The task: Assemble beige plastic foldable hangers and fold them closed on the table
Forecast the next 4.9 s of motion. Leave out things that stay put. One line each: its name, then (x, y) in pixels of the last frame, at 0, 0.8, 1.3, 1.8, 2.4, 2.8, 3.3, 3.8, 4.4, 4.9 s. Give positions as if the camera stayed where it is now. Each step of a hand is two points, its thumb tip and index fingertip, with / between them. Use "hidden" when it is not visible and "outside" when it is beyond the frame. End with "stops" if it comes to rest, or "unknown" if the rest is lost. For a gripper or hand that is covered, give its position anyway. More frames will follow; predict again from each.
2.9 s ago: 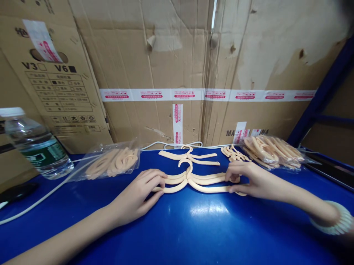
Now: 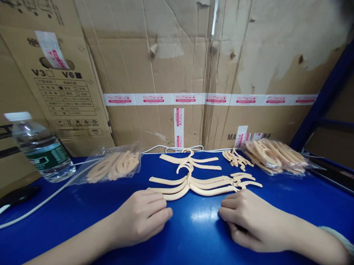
beige foldable hanger: (188, 162) (188, 162) (188, 162) (188, 162) (188, 162) (188, 162) (189, 157) (194, 160) (186, 180) (188, 179)
left hand: (165, 211)/(166, 220) (162, 213)/(156, 229) (161, 212)/(154, 228) (166, 213)/(164, 224) (167, 213)/(162, 227) (168, 217)/(169, 222) (169, 217)/(171, 221) (160, 194)/(168, 180) (167, 196)/(178, 189) (166, 197)/(179, 189)
right hand: (234, 226)/(237, 233) (233, 225)/(236, 232) (232, 225)/(237, 230) (229, 218)/(236, 228) (224, 193)/(225, 199) (215, 167)/(211, 166) (216, 162)/(214, 164) (227, 175)/(232, 179) (230, 173)/(230, 175) (237, 165)/(230, 160)

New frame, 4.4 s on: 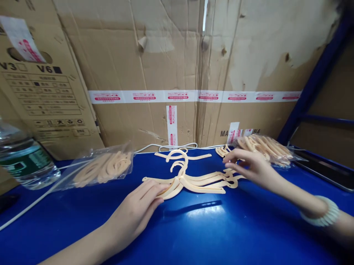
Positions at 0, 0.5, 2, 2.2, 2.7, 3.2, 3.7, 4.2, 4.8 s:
beige foldable hanger: (181, 179) (183, 177) (181, 181) (182, 182) (183, 181) (172, 168) (183, 192) (185, 184) (183, 184)
small beige hanger end clip: hidden (232, 154) (227, 168) (226, 168) (229, 164) (238, 162) (240, 193) (237, 183) (236, 186)
left hand: (162, 196)/(174, 188) (161, 196)/(174, 188) (160, 195)/(172, 189) (159, 195)/(172, 191) (159, 196)/(172, 189) (156, 190)/(166, 179) (160, 203)/(167, 207) (157, 199)/(169, 198) (158, 198)/(170, 190)
right hand: (224, 169)/(224, 172) (231, 161)/(224, 156) (224, 174)/(224, 178) (223, 179)/(225, 182) (221, 178)/(225, 180) (234, 158)/(228, 159) (239, 189)/(239, 188) (238, 179)/(241, 180) (240, 181)/(244, 184)

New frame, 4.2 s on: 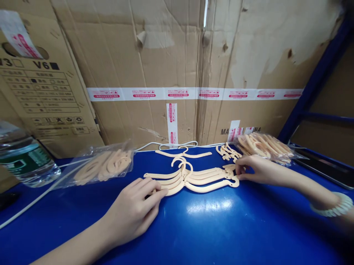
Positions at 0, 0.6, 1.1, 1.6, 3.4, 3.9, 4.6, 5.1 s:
left hand: (156, 198)/(168, 196) (157, 197)/(169, 189) (158, 197)/(167, 196) (158, 195)/(165, 200) (160, 198)/(167, 202) (160, 199)/(167, 203) (157, 198)/(167, 201) (159, 199)/(168, 200)
right hand: (237, 177)/(239, 178) (239, 178)/(243, 182) (230, 184)/(233, 184) (232, 177)/(236, 182) unknown

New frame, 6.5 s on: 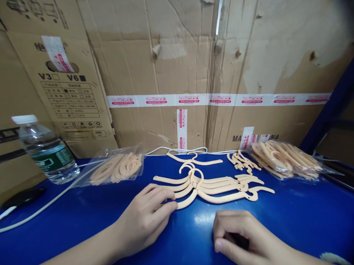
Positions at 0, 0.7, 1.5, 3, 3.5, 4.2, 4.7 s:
beige foldable hanger: (192, 160) (192, 160) (192, 160) (193, 176) stops
left hand: (166, 207)/(179, 208) (166, 206)/(179, 208) (165, 207)/(178, 209) (165, 199)/(177, 190) (165, 196)/(177, 184) stops
right hand: (214, 239)/(216, 252) (213, 238)/(220, 254) (216, 161)/(210, 162) (229, 200)/(224, 200) (248, 166)/(242, 166) (252, 160)/(249, 159) (241, 173)/(238, 171)

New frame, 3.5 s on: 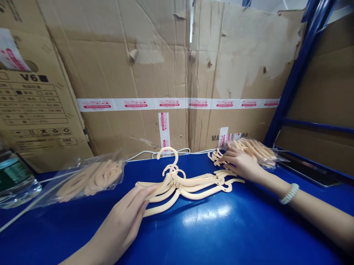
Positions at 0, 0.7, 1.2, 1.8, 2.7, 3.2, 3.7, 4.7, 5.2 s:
beige foldable hanger: (173, 173) (173, 174) (173, 175) (175, 179) (176, 183) (173, 174) (175, 181) (175, 176) (175, 176)
small beige hanger end clip: (221, 158) (216, 157) (216, 154) (220, 164) (222, 166) (226, 163) (232, 159) (221, 171) (221, 172)
left hand: (147, 201)/(159, 187) (146, 200)/(160, 187) (145, 201)/(159, 189) (145, 201)/(160, 191) (146, 204)/(161, 193) (146, 205)/(161, 192) (148, 207)/(155, 205) (147, 204)/(151, 210) (148, 207)/(153, 212)
right hand: (224, 162)/(219, 163) (224, 157)/(222, 156) (216, 169)/(214, 167) (213, 174)/(212, 179) (214, 179)/(216, 180) (216, 174)/(216, 177) (233, 156)/(229, 157) (226, 181)/(230, 181) (212, 150)/(218, 152)

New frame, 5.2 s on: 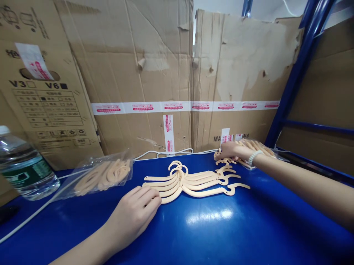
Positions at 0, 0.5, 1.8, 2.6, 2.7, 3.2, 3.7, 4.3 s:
beige foldable hanger: (181, 184) (181, 184) (181, 184) (181, 184) (181, 184) (180, 177) (182, 172) (181, 170)
beige foldable hanger: (181, 188) (181, 188) (181, 188) (181, 188) (181, 188) (181, 180) (182, 175) (182, 173)
beige foldable hanger: (180, 173) (180, 173) (180, 173) (180, 173) (180, 173) (179, 168) (180, 162) (179, 161)
beige foldable hanger: (181, 180) (181, 180) (181, 180) (181, 180) (181, 180) (180, 174) (181, 168) (181, 167)
beige foldable hanger: (180, 177) (180, 177) (180, 177) (180, 177) (180, 177) (179, 170) (180, 166) (180, 164)
small beige hanger end clip: (233, 188) (233, 188) (233, 188) (233, 188) (233, 188) (228, 177) (226, 169) (222, 166)
small beige hanger end clip: (223, 170) (223, 170) (223, 170) (223, 170) (223, 170) (218, 165) (216, 160) (213, 157)
bunch of small beige clips: (223, 158) (216, 159) (217, 154) stops
left hand: (157, 199)/(160, 204) (157, 200)/(160, 206) (157, 200)/(160, 206) (158, 199)/(160, 205) (159, 203)/(165, 199) (171, 191)/(165, 174) (172, 183)/(167, 169) (168, 221)/(178, 191)
right hand: (214, 150)/(220, 152) (213, 159)/(212, 156) (219, 155)/(219, 151) (211, 154)/(215, 154) (211, 151)/(214, 156) (197, 192)/(198, 169) (197, 185)/(195, 165) (203, 180)/(198, 183)

